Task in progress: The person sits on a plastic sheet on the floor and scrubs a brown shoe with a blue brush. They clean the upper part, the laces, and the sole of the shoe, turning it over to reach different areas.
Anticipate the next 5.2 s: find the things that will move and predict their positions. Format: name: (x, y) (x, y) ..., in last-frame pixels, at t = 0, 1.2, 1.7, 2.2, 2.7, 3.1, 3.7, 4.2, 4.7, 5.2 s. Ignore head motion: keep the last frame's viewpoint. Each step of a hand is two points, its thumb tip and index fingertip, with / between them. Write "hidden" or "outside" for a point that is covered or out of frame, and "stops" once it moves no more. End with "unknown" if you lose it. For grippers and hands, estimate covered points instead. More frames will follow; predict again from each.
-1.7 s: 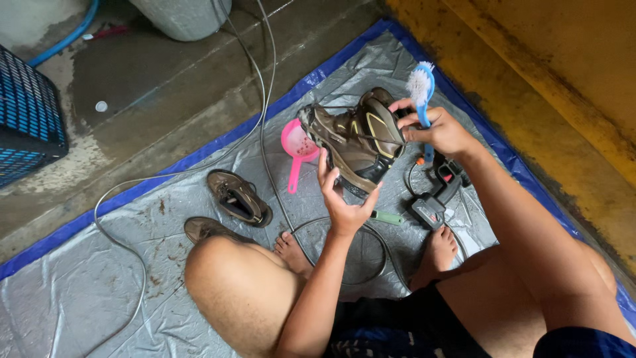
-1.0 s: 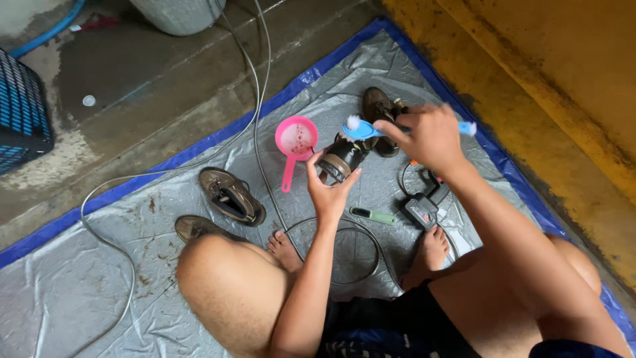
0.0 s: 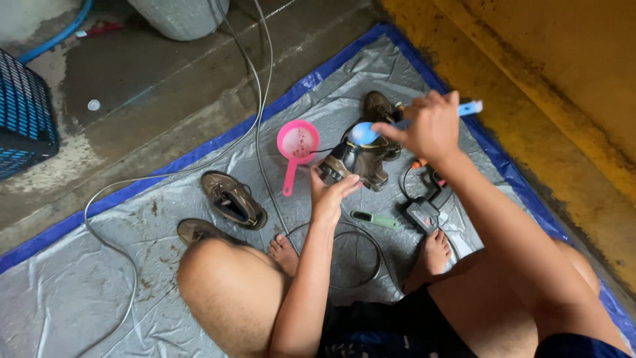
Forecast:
brown hiking boot: (358, 159) (365, 160) (370, 152) (365, 148) (366, 163) (360, 158) (357, 161) (360, 177) (357, 177) (359, 185)
blue scrub brush: (413, 121) (412, 120) (406, 132) (405, 141) (408, 128) (398, 145) (394, 152) (398, 137) (379, 154) (398, 130)
left hand: (361, 176)/(328, 161) (357, 176)/(334, 159) (357, 174)/(336, 157) (351, 173)/(332, 160) (356, 177)/(331, 157) (363, 180)/(337, 159) (363, 191)/(343, 154) (351, 174)/(316, 138) (353, 169)/(314, 131) (358, 175)/(324, 135)
right hand: (375, 129)/(409, 127) (376, 131)/(409, 125) (373, 147)/(403, 137) (376, 168)/(404, 148) (374, 144)/(407, 136) (367, 160)/(396, 149) (363, 175)/(391, 158) (365, 147)/(400, 144) (357, 152)/(380, 144) (363, 139)/(399, 135)

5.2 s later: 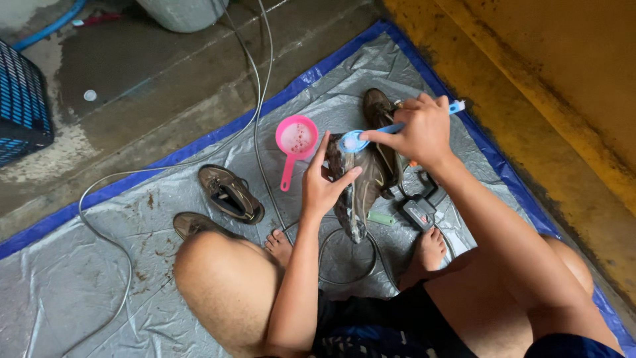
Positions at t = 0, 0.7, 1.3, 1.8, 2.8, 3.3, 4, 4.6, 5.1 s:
brown hiking boot: (359, 181) (363, 159) (403, 183) (371, 169) (347, 156) (348, 158) (344, 160) (349, 152) (351, 155)
blue scrub brush: (399, 126) (395, 109) (382, 146) (422, 126) (391, 140) (417, 119) (415, 119) (404, 125) (394, 137)
left hand: (358, 171)/(324, 131) (377, 181)/(338, 151) (383, 187)/(373, 153) (364, 173)/(351, 167) (344, 165)/(331, 164) (340, 163)/(332, 161) (331, 166)/(324, 162) (329, 159)/(321, 155) (332, 161)/(325, 157)
right hand: (364, 135)/(400, 132) (368, 137)/(393, 140) (382, 168)/(399, 160) (398, 117)/(434, 136) (357, 152)/(390, 147) (377, 128)/(412, 127) (378, 131)/(411, 126) (371, 135)/(401, 129) (361, 154)/(390, 143)

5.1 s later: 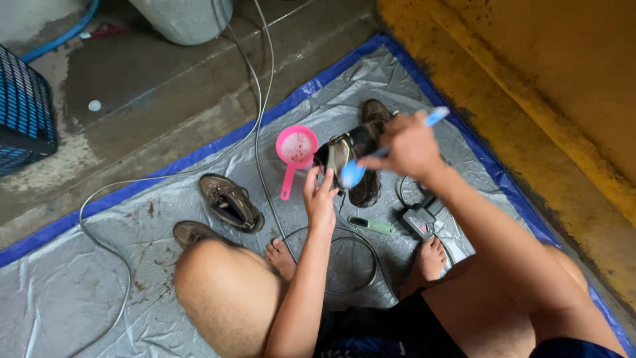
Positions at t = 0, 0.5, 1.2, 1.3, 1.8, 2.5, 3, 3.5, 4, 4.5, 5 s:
brown hiking boot: (350, 163) (349, 167) (351, 175) (350, 176) (352, 173) (345, 175) (348, 170) (354, 173) (357, 155) (344, 164) (328, 163)
blue scrub brush: (392, 146) (399, 139) (393, 152) (413, 132) (408, 148) (418, 135) (430, 131) (384, 143) (377, 128) (353, 159) (362, 160)
left hand: (331, 169)/(324, 165) (330, 167)/(323, 166) (331, 172)/(327, 170) (329, 171)/(325, 170) (330, 171)/(324, 170) (326, 170)/(321, 169) (325, 167)/(319, 166) (330, 168)/(323, 167) (372, 182)/(337, 159) (372, 180)/(321, 157) (345, 174)/(307, 148)
right hand: (360, 162)/(388, 152) (367, 159)/(397, 147) (364, 168)/(392, 155) (378, 146)/(409, 138) (380, 174)/(404, 154) (384, 153)/(414, 140) (399, 137)/(431, 136) (381, 174)/(380, 136) (364, 158)/(385, 136) (362, 150)/(358, 161) (367, 167)/(352, 158)

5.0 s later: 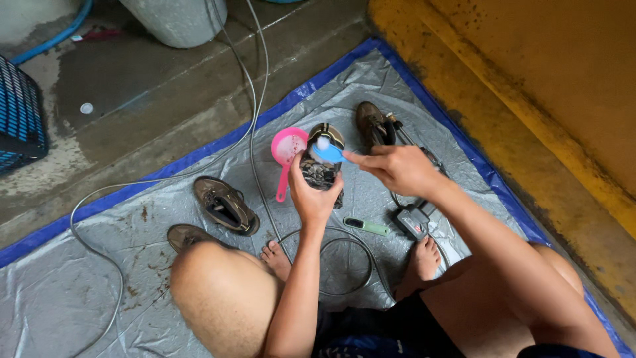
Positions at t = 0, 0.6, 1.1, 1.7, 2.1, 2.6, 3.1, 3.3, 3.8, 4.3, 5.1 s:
brown hiking boot: (322, 164) (334, 167) (343, 169) (334, 185) (336, 187) (342, 186) (334, 173) (346, 174) (344, 175) (341, 161) (337, 182)
blue scrub brush: (356, 161) (363, 163) (358, 161) (359, 172) (355, 173) (353, 161) (373, 164) (369, 163) (367, 160) (354, 129) (371, 160)
left hand: (339, 175)/(301, 150) (348, 186)/(318, 158) (355, 189)/(327, 162) (337, 174)/(302, 153) (334, 171)/(304, 157) (354, 181)/(318, 156) (349, 188)/(318, 156) (355, 199)/(333, 164) (359, 192)/(331, 160) (368, 190)/(341, 164) (346, 186)/(311, 149)
right hand: (361, 167)/(346, 159) (372, 168)/(354, 165) (365, 169)/(348, 163) (364, 177)/(355, 175) (359, 182)/(354, 182) (353, 171)/(341, 164) (377, 170)/(364, 168) (371, 171)/(361, 174) (352, 165)/(347, 151) (341, 172)/(353, 138) (363, 166)/(354, 155)

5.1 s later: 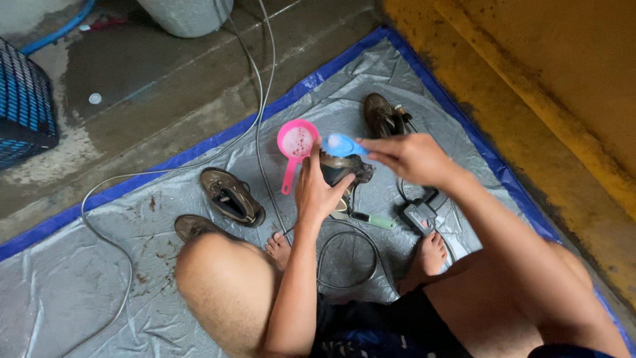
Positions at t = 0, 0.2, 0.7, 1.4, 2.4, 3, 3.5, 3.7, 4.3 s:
brown hiking boot: (343, 174) (335, 175) (331, 171) (333, 166) (348, 168) (344, 179) stops
blue scrub brush: (378, 152) (387, 156) (394, 153) (412, 145) (370, 142) (390, 145) (393, 139) (379, 150) (376, 151)
left hand: (351, 178)/(316, 139) (347, 176)/(311, 146) (347, 172)/(308, 145) (349, 171)/(308, 145) (368, 180)/(331, 147) (360, 173)/(316, 152) (356, 171)/(312, 153) (355, 170)/(313, 151) (350, 167)/(311, 150)
right hand: (369, 158)/(360, 147) (370, 159)/(360, 153) (376, 156)/(369, 150) (397, 145)/(397, 137) (356, 150)/(369, 157) (350, 150)/(373, 154) (352, 149)/(377, 144) (341, 161)/(366, 154) (341, 164)/(362, 156)

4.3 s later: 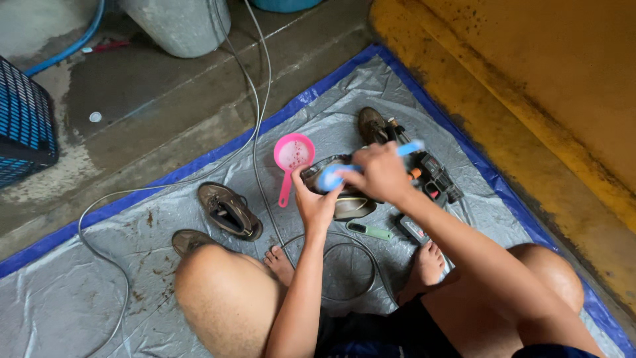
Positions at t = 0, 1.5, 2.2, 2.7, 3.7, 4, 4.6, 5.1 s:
brown hiking boot: (340, 187) (339, 188) (342, 189) (341, 184) (343, 170) (346, 175) (354, 177) (352, 176)
blue scrub brush: (369, 164) (392, 152) (387, 158) (400, 150) (393, 155) (390, 152) (388, 155) (403, 146)
left hand: (344, 180)/(307, 164) (341, 178)/(302, 163) (340, 180)/(314, 160) (343, 185)/(318, 164) (346, 192)/(321, 155) (348, 196)/(333, 157) (354, 199)/(336, 158) (350, 198)/(330, 158)
right hand: (336, 177)/(355, 169) (358, 152)/(382, 156) (351, 163)/(374, 163) (366, 153)/(391, 156) (354, 169)/(378, 165) (351, 173)/(377, 162) (354, 166)/(375, 164) (364, 152)/(392, 155)

